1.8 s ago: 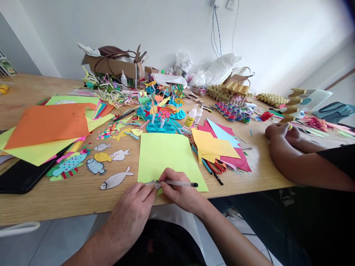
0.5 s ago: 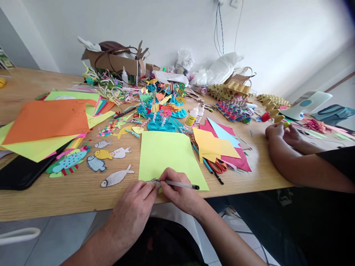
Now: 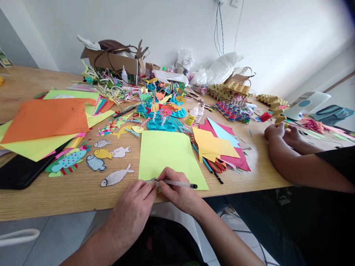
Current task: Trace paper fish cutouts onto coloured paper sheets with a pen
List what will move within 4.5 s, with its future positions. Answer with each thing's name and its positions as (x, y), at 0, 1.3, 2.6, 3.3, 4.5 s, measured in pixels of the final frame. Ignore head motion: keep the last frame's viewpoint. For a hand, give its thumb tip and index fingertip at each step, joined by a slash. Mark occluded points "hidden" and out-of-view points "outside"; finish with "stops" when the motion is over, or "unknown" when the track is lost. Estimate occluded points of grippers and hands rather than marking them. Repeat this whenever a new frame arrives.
clear pen with black ends: (176, 183) (184, 178) (187, 188) (191, 187) (188, 193)
right hand: (161, 183)/(159, 184) (169, 181)/(169, 184) (175, 184)/(172, 186) (175, 182)/(175, 185) (175, 189)/(172, 191)

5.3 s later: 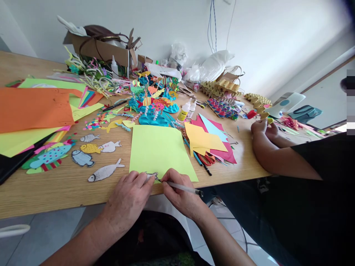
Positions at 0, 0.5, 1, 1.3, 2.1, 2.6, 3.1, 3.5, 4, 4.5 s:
clear pen with black ends: (179, 186) (179, 183) (176, 180) (175, 179) (181, 178) (177, 175) (178, 178) (176, 178) (175, 183) (171, 187)
left hand: (147, 186)/(155, 178) (146, 187)/(155, 178) (145, 188)/(151, 180) (145, 187)/(151, 180) (145, 187)/(151, 182) (145, 186)/(152, 180) (143, 186)/(150, 183) (136, 183)/(151, 183) (141, 182)/(150, 184) (141, 182)/(150, 185)
right hand: (166, 184)/(164, 186) (165, 182)/(162, 185) (161, 180)/(159, 182) (161, 180)/(159, 182) (166, 179)/(166, 182) (165, 177)/(163, 179) (163, 179)/(161, 182) (161, 180)/(159, 182) (160, 182)/(158, 186) (155, 187)/(153, 188)

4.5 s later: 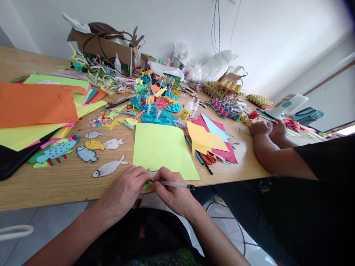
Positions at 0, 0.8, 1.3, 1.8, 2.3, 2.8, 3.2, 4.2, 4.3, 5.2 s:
clear pen with black ends: (173, 184) (180, 178) (175, 181) (169, 185) (171, 187) (172, 187) (169, 184) (168, 179) (168, 179) (184, 174)
left hand: (144, 179)/(153, 182) (144, 177)/(153, 180) (145, 176)/(153, 180) (144, 177)/(151, 183) (145, 178)/(151, 183) (145, 179)/(152, 183) (144, 178)/(150, 184) (135, 178)/(149, 180) (136, 178)/(148, 180) (141, 176)/(150, 176)
right hand: (158, 184)/(156, 185) (165, 178)/(163, 180) (161, 182)/(159, 183) (155, 186)/(153, 187) (157, 187)/(155, 189) (157, 187)/(154, 189) (154, 185)/(152, 187) (152, 184)/(151, 185) (152, 184)/(150, 186) (164, 171)/(164, 173)

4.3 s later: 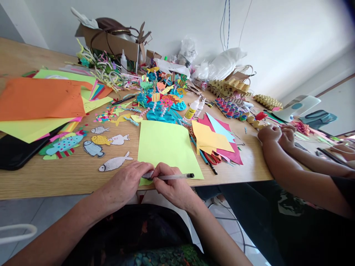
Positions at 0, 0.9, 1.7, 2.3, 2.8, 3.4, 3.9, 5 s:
clear pen with black ends: (172, 177) (189, 173) (185, 181) (186, 181) (187, 181) (188, 174) (180, 181) (172, 184)
slender white paper fish cutout: (151, 174) (153, 174) (154, 173) (157, 171) (144, 152) (111, 145) (107, 148) (107, 148)
left hand: (141, 174)/(152, 177) (146, 172)/(154, 173) (146, 171)/(155, 172) (147, 168)/(155, 173) (136, 153)/(150, 148) (111, 153)/(120, 148) (142, 170)/(146, 176) (147, 169)/(149, 175)
right hand: (156, 181)/(155, 182) (169, 169)/(169, 170) (173, 169)/(169, 167) (173, 168)/(169, 168) (174, 167)/(170, 167) (174, 165)/(170, 165) (169, 168)/(166, 167) (161, 172)/(157, 173)

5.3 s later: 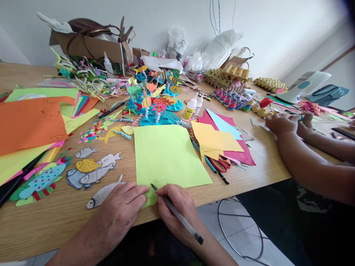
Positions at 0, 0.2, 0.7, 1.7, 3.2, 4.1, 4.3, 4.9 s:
clear pen with black ends: (176, 213) (177, 213) (179, 212) (185, 212) (185, 212) (187, 212) stops
right hand: (161, 197)/(157, 200) (162, 196)/(158, 199) (164, 196)/(160, 200) (167, 204)/(162, 208) (166, 206)/(163, 209) (167, 206)/(165, 210) (167, 205)/(166, 209) (168, 205)/(164, 207)

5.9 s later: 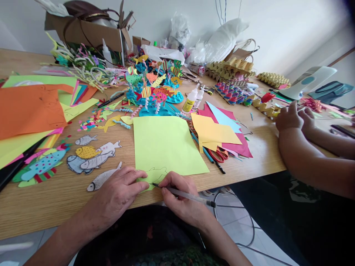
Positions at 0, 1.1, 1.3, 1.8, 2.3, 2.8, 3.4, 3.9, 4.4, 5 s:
clear pen with black ends: (183, 194) (185, 194) (185, 195) (184, 195) (187, 191) (178, 183) stops
right hand: (165, 189)/(163, 193) (167, 189)/(164, 193) (167, 189)/(165, 193) (166, 189)/(163, 193) (167, 183)/(164, 185) (161, 177)/(158, 178) (160, 177)/(157, 179) (161, 177)/(157, 178) stops

